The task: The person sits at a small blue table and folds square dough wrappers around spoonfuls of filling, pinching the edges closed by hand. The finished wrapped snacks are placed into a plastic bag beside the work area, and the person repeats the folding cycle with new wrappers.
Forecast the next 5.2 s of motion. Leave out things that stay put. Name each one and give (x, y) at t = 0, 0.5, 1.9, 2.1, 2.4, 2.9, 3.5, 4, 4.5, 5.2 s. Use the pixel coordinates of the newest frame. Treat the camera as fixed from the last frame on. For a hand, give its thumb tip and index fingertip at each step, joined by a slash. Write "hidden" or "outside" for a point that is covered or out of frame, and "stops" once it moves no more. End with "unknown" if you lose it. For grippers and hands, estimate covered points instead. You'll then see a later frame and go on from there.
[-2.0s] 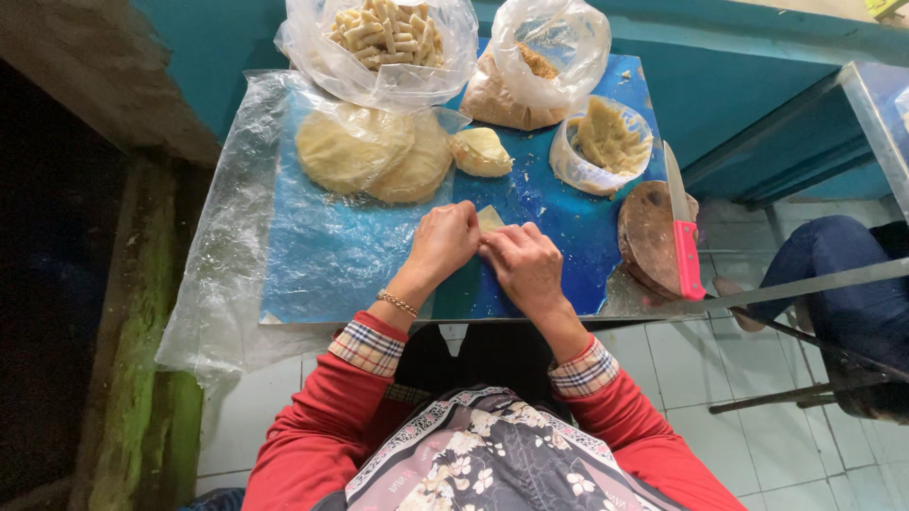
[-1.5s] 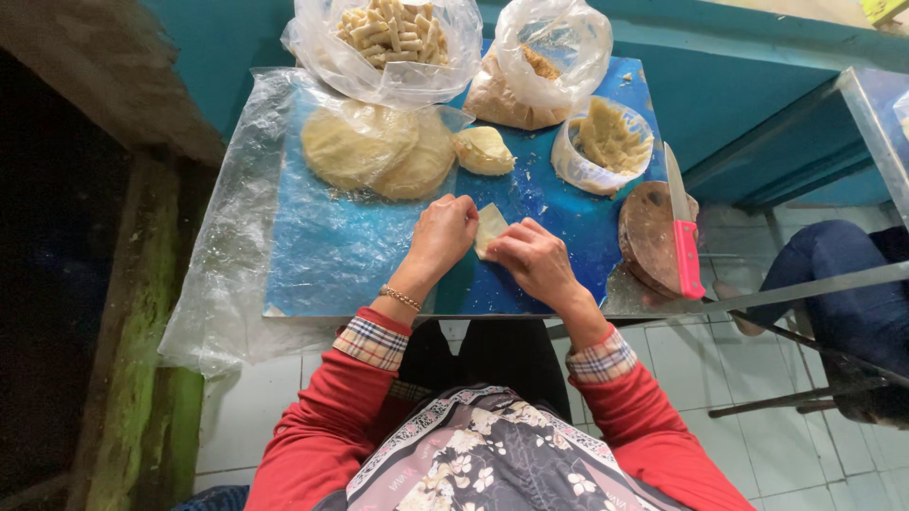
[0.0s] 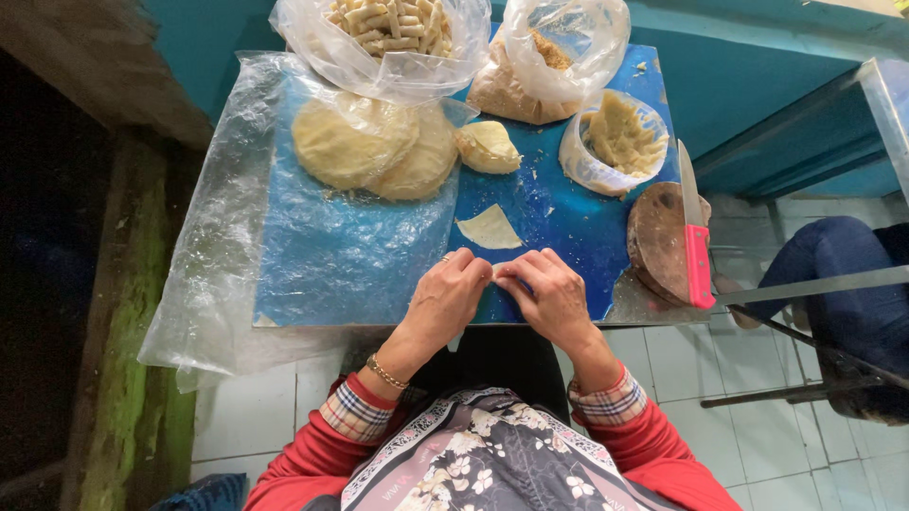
small plastic spoon: hidden hidden (556, 64) (551, 53) (545, 45) (587, 59) (550, 44) (539, 173) (512, 217) (536, 196)
left hand: (485, 277)/(484, 276) (491, 273)/(486, 259) (500, 277)/(491, 244) (499, 276)/(492, 244) (502, 275)/(492, 248) (517, 290)/(521, 258) (470, 250)/(466, 224) (481, 257)/(483, 234) (475, 228)/(492, 208) (474, 246)/(491, 222)
right hand: (500, 278)/(504, 272) (498, 290)/(502, 262) (562, 88)/(570, 84) (560, 76)/(564, 72) (555, 64)/(554, 60) (600, 58)/(597, 69) (562, 43)/(560, 43) (556, 172)/(552, 172) (525, 217)/(524, 206) (553, 198)/(550, 194)

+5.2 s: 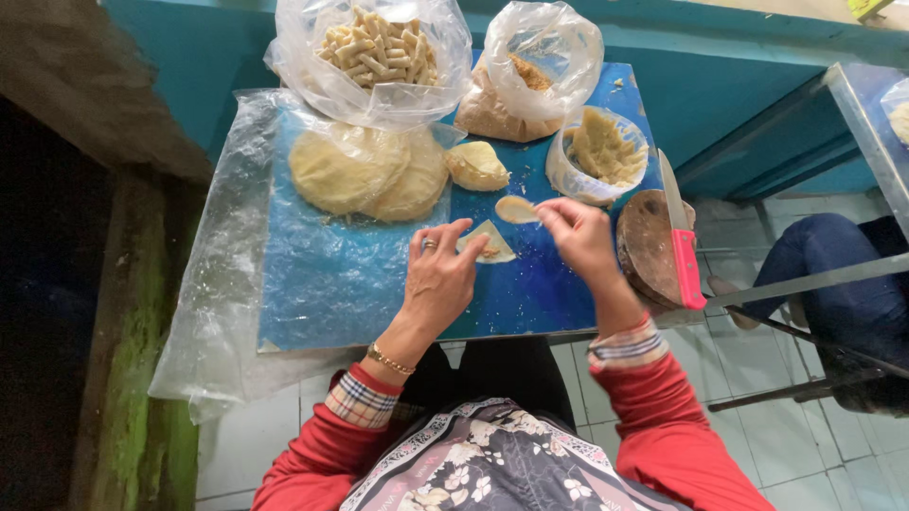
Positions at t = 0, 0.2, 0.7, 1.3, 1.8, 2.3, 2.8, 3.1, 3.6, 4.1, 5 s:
small plastic spoon: (525, 212) (577, 107) (533, 74) stops
left hand: (469, 263)/(484, 238) (460, 257)/(461, 236) (451, 236)/(453, 232) (454, 219)/(450, 217) (467, 234)/(463, 225) (474, 240)/(469, 237) (474, 237)/(471, 239) (474, 249)/(474, 238) (479, 249)/(479, 252) (475, 248)/(470, 241) (480, 259)/(480, 260)
right hand: (543, 212)/(540, 209) (601, 111)/(600, 112) (527, 230)/(531, 226) (503, 239)/(511, 235) (501, 245)/(511, 238) (500, 251)/(517, 234) (501, 240)/(509, 235) (489, 255)/(489, 234) (493, 253)/(496, 247) (488, 267)/(490, 259) (495, 257)/(494, 252)

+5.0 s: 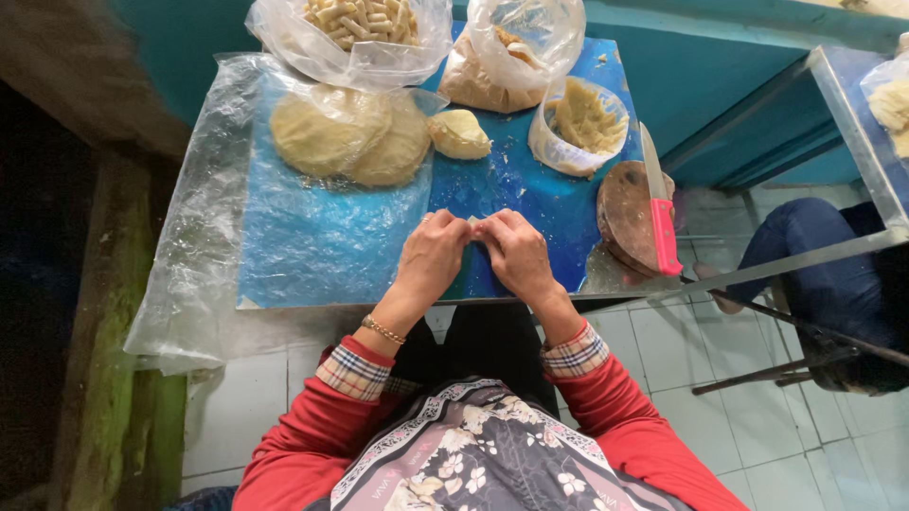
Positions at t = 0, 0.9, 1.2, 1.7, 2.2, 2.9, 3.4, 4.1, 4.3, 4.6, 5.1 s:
pale dough wrapper: hidden hidden hidden hidden (461, 118) (500, 129) (493, 232) stops
left hand: (465, 234)/(465, 235) (472, 222)/(467, 221) (476, 221)/(468, 221) (467, 218)/(464, 218) (470, 189)/(468, 191) (443, 153)/(455, 124) (466, 250)/(471, 240) (468, 258)/(474, 244) stops
right hand: (480, 232)/(478, 227) (478, 242)/(477, 208) (483, 222)/(478, 211) (415, 16)/outside (461, 110)/(460, 110) (519, 116)/(509, 111) (542, 201)/(534, 181) (574, 171)/(575, 157) (576, 167)/(584, 144) (522, 231)/(487, 214) (521, 248)/(490, 230)

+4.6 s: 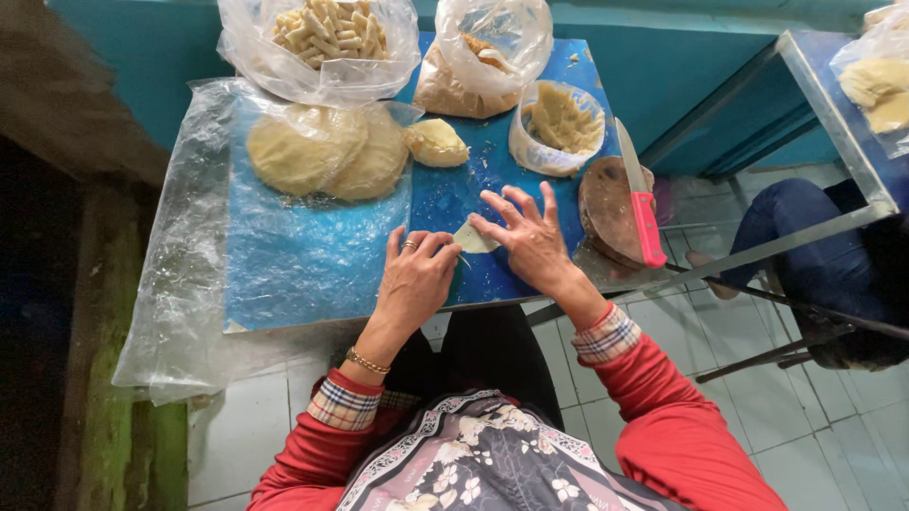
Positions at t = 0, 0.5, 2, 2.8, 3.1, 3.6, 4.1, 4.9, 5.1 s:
small plastic spoon: (489, 53) (489, 53) (500, 56) (492, 233) (511, 214) (502, 62) stops
left hand: (453, 262)/(456, 250) (454, 266)/(458, 254) (445, 263)/(448, 250) (462, 257)/(468, 245) (455, 256)/(460, 245) (453, 250)/(453, 241) (448, 247)/(445, 246) (457, 249)/(456, 239) (463, 247)/(458, 234)
right hand: (509, 233)/(473, 219) (509, 250)/(477, 235) (523, 58)/(518, 69) (515, 234)/(511, 229) (535, 211)/(531, 213) (517, 69)/(520, 63) (493, 251)/(501, 246) (478, 263)/(478, 239) (473, 262)/(471, 236)

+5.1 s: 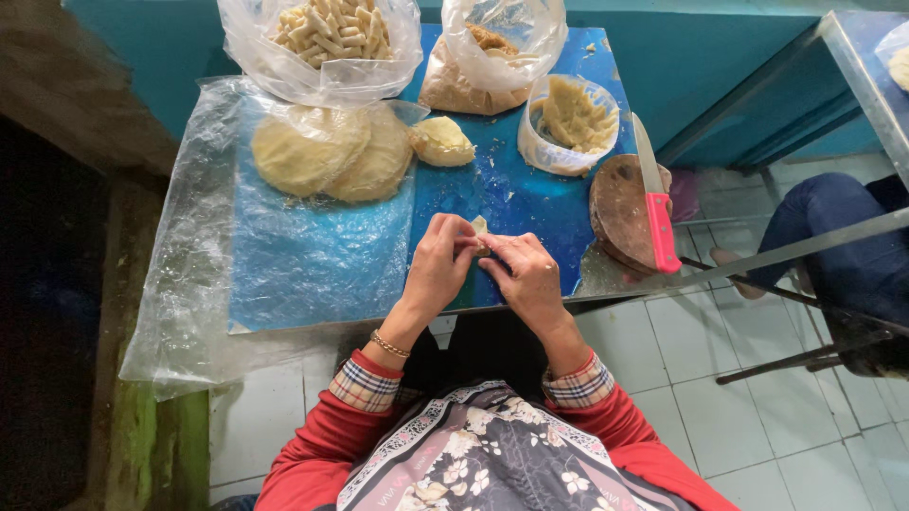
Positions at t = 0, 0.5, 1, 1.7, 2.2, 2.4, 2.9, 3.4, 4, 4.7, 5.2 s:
pale dough wrapper: hidden hidden hidden hidden hidden hidden hidden hidden (447, 123) (475, 228) (475, 231)
left hand: (473, 244)/(468, 232) (472, 244)/(470, 242) (475, 228)/(466, 213) (475, 232)/(472, 231) (474, 233)/(475, 230) (473, 233)/(478, 230) (459, 226)/(470, 213) (471, 233)/(482, 222) (454, 217)/(465, 205) (472, 252)/(469, 248) (473, 259)/(470, 255)
right hand: (482, 261)/(481, 235) (479, 239)/(485, 234) (484, 243)/(482, 236) (484, 232)/(486, 227) (489, 237)/(490, 231) (491, 235)/(489, 224) (481, 145)/(481, 134) (450, 135)/(460, 118) (455, 113)/(457, 112) (509, 234)/(493, 214) (583, 169)/(582, 157)

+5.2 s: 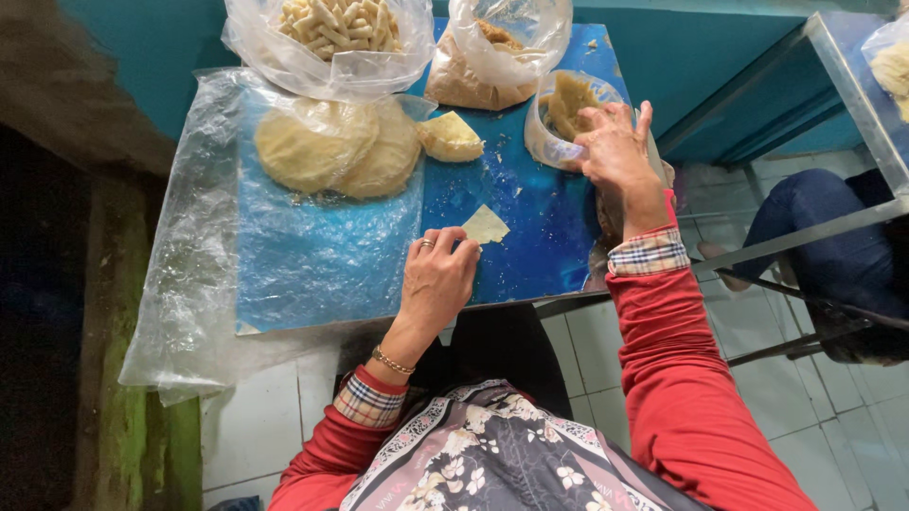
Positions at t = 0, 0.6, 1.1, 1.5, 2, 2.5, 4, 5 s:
small plastic spoon: (511, 48) (511, 48) (511, 48) (511, 48) (511, 48) (513, 48) (524, 39) (508, 212)
left hand: (476, 255)/(473, 252) (475, 250)/(471, 250) (475, 249)/(472, 248) (476, 254)/(473, 252) (478, 259)/(477, 255) (481, 269)/(478, 265) (477, 260)/(478, 256) (471, 233)/(480, 212)
right hand: (579, 165)/(578, 153) (579, 161)/(586, 151) (579, 169)/(573, 149) (521, 220)/(488, 203) (552, 236)/(523, 233) (526, 47)/(528, 40) (545, 26)/(539, 35) (533, 208)/(533, 205)

